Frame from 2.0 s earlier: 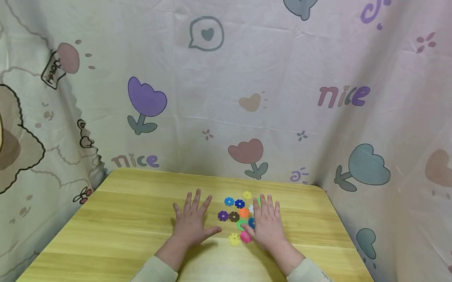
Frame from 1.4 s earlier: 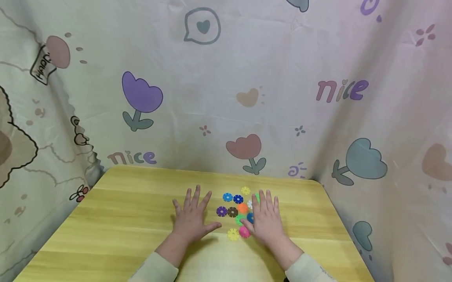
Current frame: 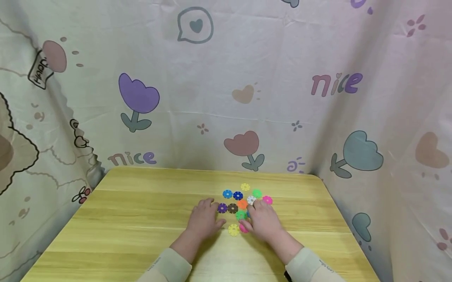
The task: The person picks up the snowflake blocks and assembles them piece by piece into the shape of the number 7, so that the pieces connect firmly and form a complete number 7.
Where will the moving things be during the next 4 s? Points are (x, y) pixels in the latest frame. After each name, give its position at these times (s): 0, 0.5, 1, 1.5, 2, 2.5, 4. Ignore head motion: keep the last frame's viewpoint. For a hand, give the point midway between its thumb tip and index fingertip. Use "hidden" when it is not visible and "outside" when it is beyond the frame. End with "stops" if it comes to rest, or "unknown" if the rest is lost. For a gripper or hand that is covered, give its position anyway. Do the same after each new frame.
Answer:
yellow snowflake block: (234, 230) (234, 230) (234, 230) (234, 229) (232, 229) (231, 227) (231, 214)
pink snowflake block: (244, 228) (244, 228) (244, 228) (245, 227) (244, 227) (246, 228) (239, 214)
left hand: (217, 215) (223, 226) (226, 233) (228, 233) (226, 233) (226, 228) (223, 221)
right hand: (240, 219) (241, 226) (242, 230) (241, 234) (239, 232) (242, 231) (238, 218)

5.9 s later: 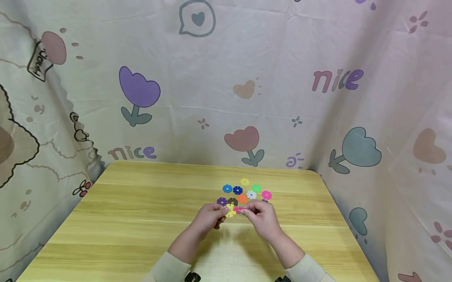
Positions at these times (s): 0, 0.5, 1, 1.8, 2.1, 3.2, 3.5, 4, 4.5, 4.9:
pink snowflake block: (239, 209) (238, 209) (238, 210) (238, 210) (233, 203) (233, 202) (233, 202) (233, 203) stops
left hand: (223, 216) (224, 216) (224, 215) (232, 212) (227, 205) (227, 203) (227, 204) (227, 207) stops
right hand: (236, 213) (236, 213) (237, 214) (234, 214) (249, 203) (248, 207) (249, 206) (248, 207) (245, 207) (243, 207)

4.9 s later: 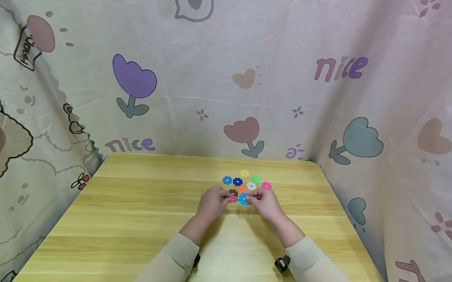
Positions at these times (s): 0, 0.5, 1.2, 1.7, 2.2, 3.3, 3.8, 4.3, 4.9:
right hand: (243, 199) (242, 201) (241, 201) (241, 201) (240, 201) (239, 201) (254, 196) (262, 195) (260, 197)

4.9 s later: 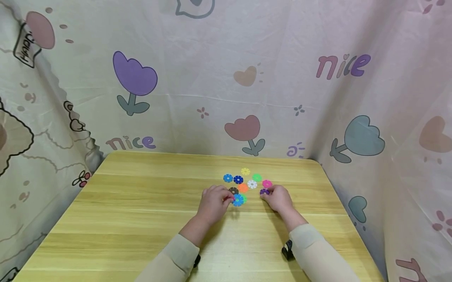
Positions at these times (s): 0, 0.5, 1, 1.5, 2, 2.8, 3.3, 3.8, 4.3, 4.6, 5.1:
purple snowflake block: (265, 192) (265, 192) (265, 195) (264, 198) (257, 198) (251, 199) (250, 200) stops
right hand: (261, 195) (262, 195) (263, 195) (261, 199) (255, 200) (250, 202) (249, 203) (248, 203) stops

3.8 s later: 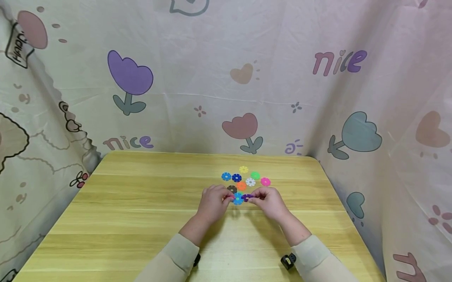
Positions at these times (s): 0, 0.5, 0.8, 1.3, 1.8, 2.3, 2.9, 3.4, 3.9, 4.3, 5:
purple snowflake block: (247, 197) (247, 197) (245, 197) (244, 198) (242, 199) (241, 201) (237, 201) stops
right hand: (246, 201) (245, 200) (244, 201) (243, 202) (239, 203) (238, 205) (253, 194) (259, 185) (263, 181) stops

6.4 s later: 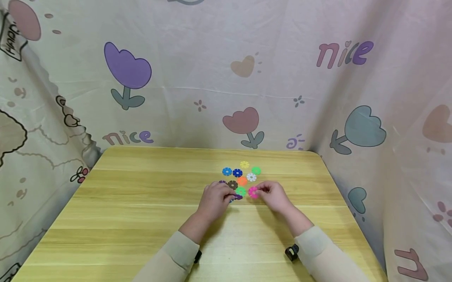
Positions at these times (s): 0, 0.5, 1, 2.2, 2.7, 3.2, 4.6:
pink snowflake block: (254, 192) (250, 194) (250, 195) (245, 197) (245, 197) (244, 197) (237, 196)
right hand: (253, 193) (250, 196) (248, 197) (244, 198) (243, 197) (242, 198) (237, 197)

